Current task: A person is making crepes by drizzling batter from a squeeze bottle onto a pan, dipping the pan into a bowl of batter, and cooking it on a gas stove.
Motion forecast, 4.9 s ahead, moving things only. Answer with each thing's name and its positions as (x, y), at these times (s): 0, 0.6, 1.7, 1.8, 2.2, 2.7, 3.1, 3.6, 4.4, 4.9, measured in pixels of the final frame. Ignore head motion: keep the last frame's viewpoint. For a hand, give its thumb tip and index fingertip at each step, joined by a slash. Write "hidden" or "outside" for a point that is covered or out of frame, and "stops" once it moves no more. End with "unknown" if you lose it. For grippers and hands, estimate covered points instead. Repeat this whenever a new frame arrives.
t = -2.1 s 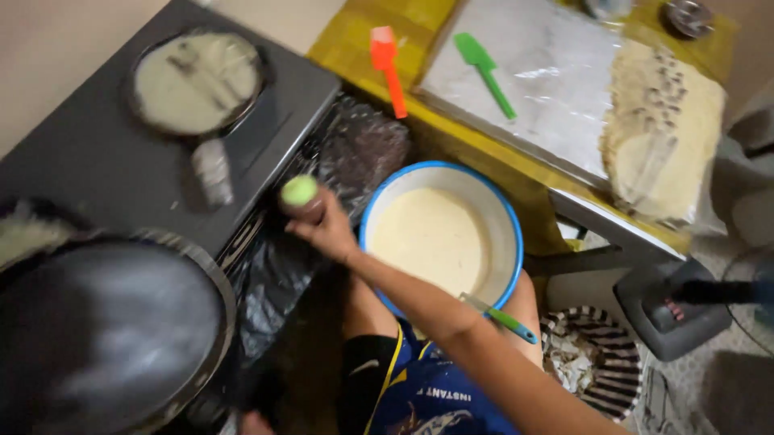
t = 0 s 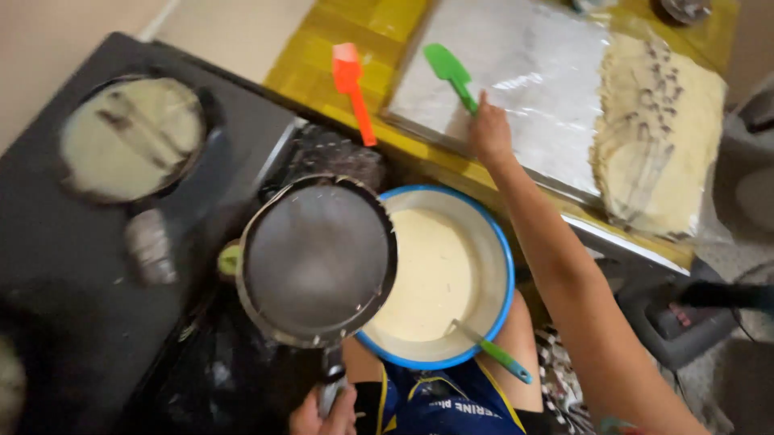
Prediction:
green spatula: (455, 77) (663, 403) outside outside (717, 433) outside (736, 412) (548, 138) (478, 123) (478, 123)
ladle with green handle: (487, 347) (487, 347) (487, 347) (487, 347) (487, 347) (487, 347) (487, 347) (487, 347) (510, 301) (502, 298)
black crepe pan with wrapped handle: (318, 261) (579, 316) (657, 404) (668, 420) (635, 375) (637, 388) (651, 348) (369, 260) (387, 289) (418, 275)
left hand: (357, 378)/(355, 392) (530, 378)/(514, 389) (597, 427)/outside outside (589, 422)/(565, 427) outside/(556, 418) (568, 394)/(546, 369) (395, 390)/(390, 407) (374, 378)/(360, 391) (389, 342)/(386, 356)
right hand: (478, 120)/(483, 91) (620, 411)/(622, 396) outside outside outside outside outside (523, 177)/(547, 143) (560, 324)/(561, 325) (584, 350)/(574, 316)

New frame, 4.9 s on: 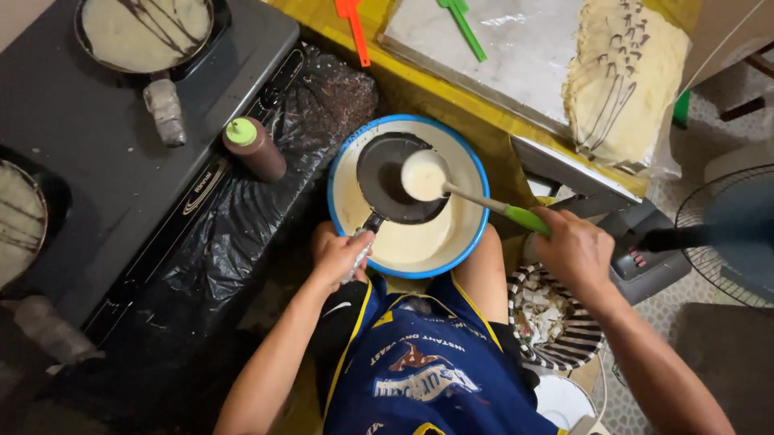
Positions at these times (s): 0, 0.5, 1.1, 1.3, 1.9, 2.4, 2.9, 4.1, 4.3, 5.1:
ladle with green handle: (474, 199) (449, 150) (446, 184) (473, 175) (486, 183) (488, 218) (453, 256) (469, 266) stops
black crepe pan with wrapped handle: (402, 178) (369, 156) (411, 155) (430, 187) (457, 179) (396, 184) (411, 209) outside outside hidden
black crepe pan with wrapped handle: (16, 222) (16, 222) (16, 222) (16, 222) (16, 222) (16, 222) (16, 222) outside (179, 103) (623, 135)
left hand: (371, 234)/(368, 252) (349, 221)/(357, 244) (398, 219)/(402, 241) (406, 233)/(398, 254) (416, 260)/(407, 274) (372, 262)/(351, 260) (377, 261)/(369, 268) (117, 287)/(147, 293) (89, 277)/(122, 283) unknown
right hand: (541, 237)/(534, 211) (510, 202)/(506, 171) (512, 233)/(503, 202) (522, 229)/(524, 200) (534, 240)/(538, 214) (526, 256)/(525, 239) (476, 270)/(470, 257) (151, 213)/(139, 231) (316, 205)/(312, 213) (605, 230)/(644, 201)

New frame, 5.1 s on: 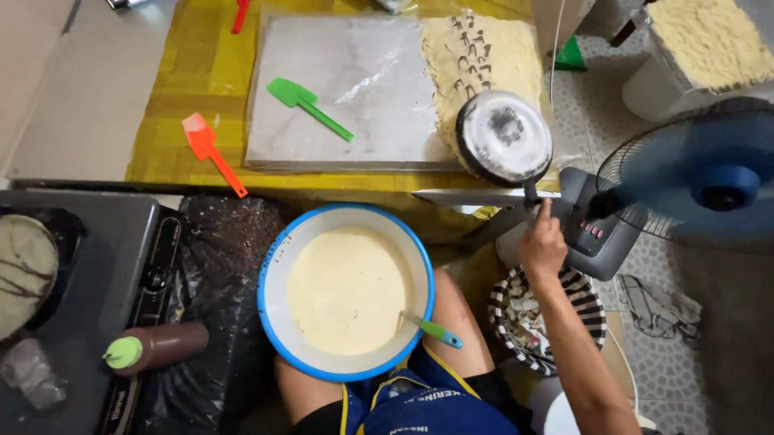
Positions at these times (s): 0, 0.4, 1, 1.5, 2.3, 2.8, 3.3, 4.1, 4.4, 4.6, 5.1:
sauce squeeze bottle with green cap: (157, 346) (157, 346) (157, 346) (157, 346) (346, 302) (403, 332) (157, 345) (144, 356) stops
ladle with green handle: (429, 327) (429, 327) (429, 327) (429, 327) (429, 327) (429, 327) (429, 327) (429, 327) (429, 327) (424, 320) (406, 283)
black crepe pan with wrapped handle: (504, 138) (501, 138) (454, 91) outside (352, 304) (353, 294) outside (289, 304) (302, 292) (300, 301) (311, 297)
right hand: (533, 232)/(549, 195) (532, 230)/(544, 194) (473, 221)/(480, 211) (251, 344)/(258, 322) (378, 317)/(354, 274) (414, 344)/(409, 287) (174, 366)/(174, 312) (526, 278)/(529, 261) (519, 294)/(523, 268) (446, 310)/(449, 279) (446, 272)/(440, 274)

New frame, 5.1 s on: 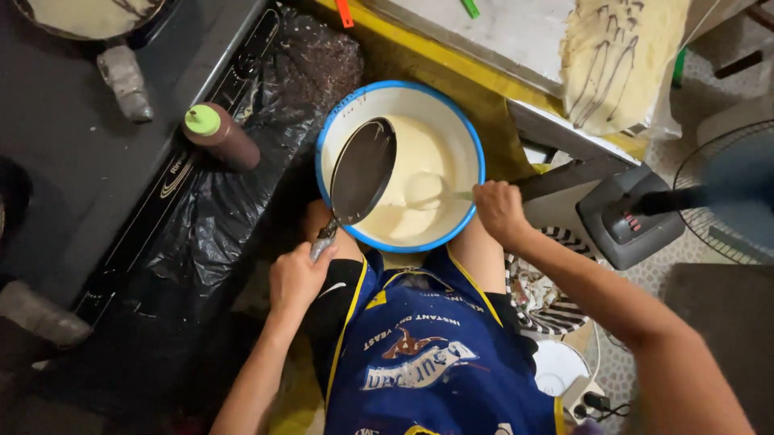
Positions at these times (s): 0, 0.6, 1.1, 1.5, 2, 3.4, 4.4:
ladle with green handle: (453, 196) (458, 174) (427, 129) (425, 145) (453, 158) (453, 225) (464, 235)
black crepe pan with wrapped handle: (363, 170) (372, 156) (342, 143) (350, 130) (409, 174) (387, 184) (390, 171)
left hand: (333, 249)/(314, 257) (348, 223)/(339, 233) (331, 212)/(336, 230) (371, 225)/(373, 236) (387, 220)/(377, 240) (330, 247)/(329, 239) (376, 260)/(372, 266)
right hand: (491, 204)/(485, 203) (531, 207)/(522, 182) (500, 168)/(487, 146) (508, 185)/(491, 163) (508, 204)/(505, 177) (487, 243)/(477, 232) (149, 102)/(155, 108)

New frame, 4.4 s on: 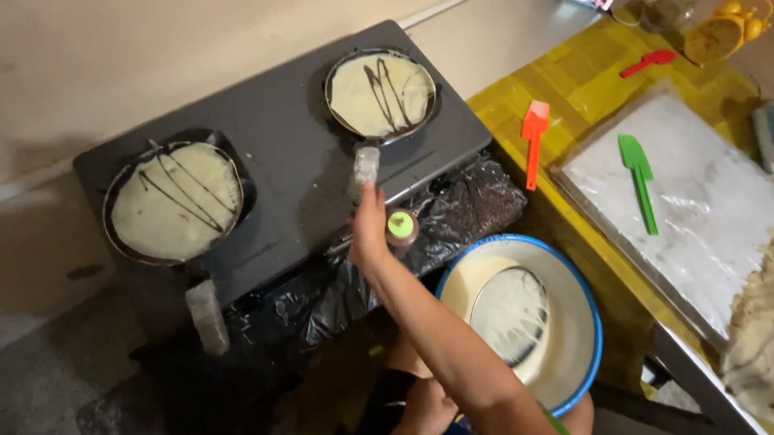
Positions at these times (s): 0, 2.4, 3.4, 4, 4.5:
sauce squeeze bottle with green cap: (400, 231) (400, 231) (404, 215) (604, 342) (605, 416)
black crepe pan with wrapped handle: (509, 317) (377, 99) stops
black crepe pan with wrapped handle: (381, 94) outside (294, 260) (531, 342) (534, 330)
left hand: (454, 392)/(447, 396) (494, 379)/(486, 356) (306, 412)/(319, 411) (472, 429)/(458, 434) (477, 418)/(465, 423)
right hand: (373, 181)/(365, 180) outside (385, 230)/(410, 203) (595, 375)/(620, 333) outside/(614, 400)

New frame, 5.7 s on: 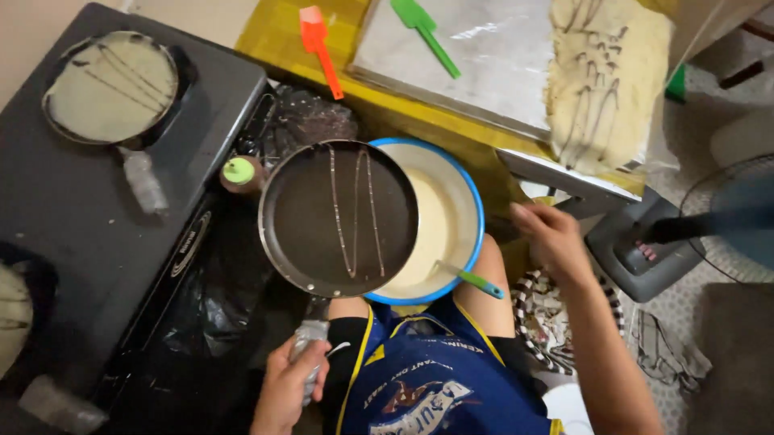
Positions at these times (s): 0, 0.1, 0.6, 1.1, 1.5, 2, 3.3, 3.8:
ladle with green handle: (469, 278) (469, 278) (469, 278) (457, 249) (481, 231) (434, 212) (463, 228) (493, 192)
black crepe pan with wrapped handle: (339, 219) (361, 217) (366, 216) (356, 231) (370, 224) (375, 204) (415, 236) (439, 221)
left hand: (322, 342)/(326, 351) (344, 333)/(339, 347) (361, 311)/(354, 327) (340, 313)/(325, 319) (338, 297)/(320, 302) (356, 265)/(356, 281) (392, 275)/(386, 290) (418, 309)/(412, 321)
right hand: (515, 211)/(512, 216) (555, 255)/(563, 260) (566, 284)/(580, 264) (486, 254)/(482, 242) (538, 243)/(532, 231) (504, 247)/(491, 220) (519, 266)/(516, 240) (557, 250)/(553, 221)

